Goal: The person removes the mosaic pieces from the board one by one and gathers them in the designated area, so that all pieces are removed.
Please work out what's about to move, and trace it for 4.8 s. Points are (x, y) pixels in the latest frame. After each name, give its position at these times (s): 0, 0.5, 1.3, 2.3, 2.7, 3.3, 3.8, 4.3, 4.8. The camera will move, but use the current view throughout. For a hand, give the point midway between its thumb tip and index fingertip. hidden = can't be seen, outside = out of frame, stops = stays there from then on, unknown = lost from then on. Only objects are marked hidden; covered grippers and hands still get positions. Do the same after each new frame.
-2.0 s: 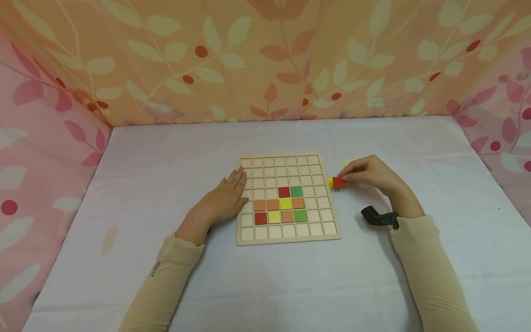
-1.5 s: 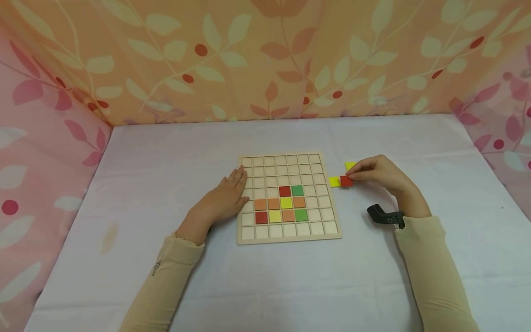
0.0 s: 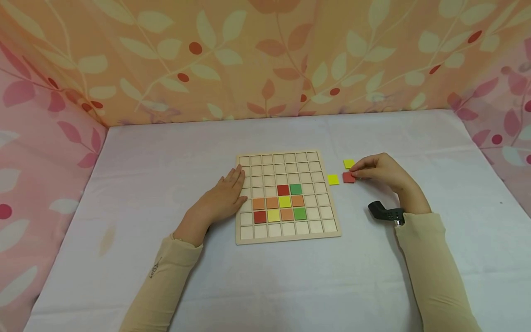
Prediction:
right hand: (353, 173) (354, 173) (352, 175) (353, 175) (353, 173) (345, 173) (330, 175) (313, 178) (294, 181)

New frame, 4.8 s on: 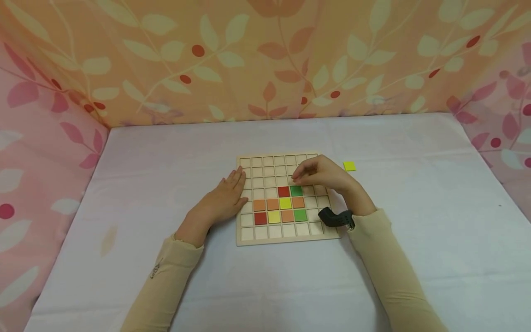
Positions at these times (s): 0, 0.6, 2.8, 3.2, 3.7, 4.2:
red square tile: (284, 192) (284, 192) (284, 192) (285, 192) (287, 191) (299, 189)
right hand: (294, 183) (289, 186) (285, 189) (286, 188) (289, 186) (302, 185)

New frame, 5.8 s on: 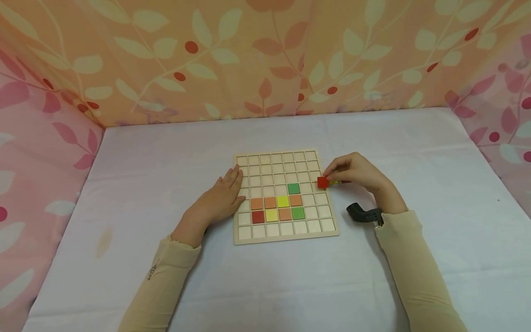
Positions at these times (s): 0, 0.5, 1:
red square tile: (323, 183) (333, 178) (335, 178)
right hand: (326, 178) (335, 174) (338, 174)

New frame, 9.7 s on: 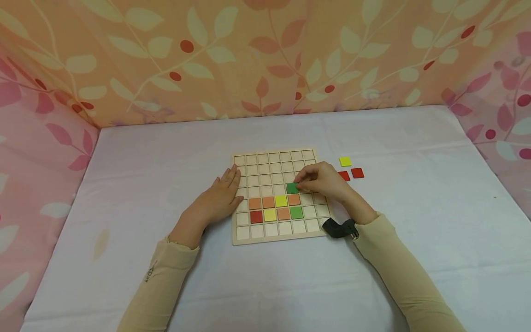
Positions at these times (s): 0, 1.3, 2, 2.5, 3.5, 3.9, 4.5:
green square tile: (292, 188) (309, 182) (326, 178) (336, 175) (347, 173) (353, 171) hidden
right hand: (295, 185) (313, 178) (328, 174) (339, 170) (351, 169) (356, 167) unknown

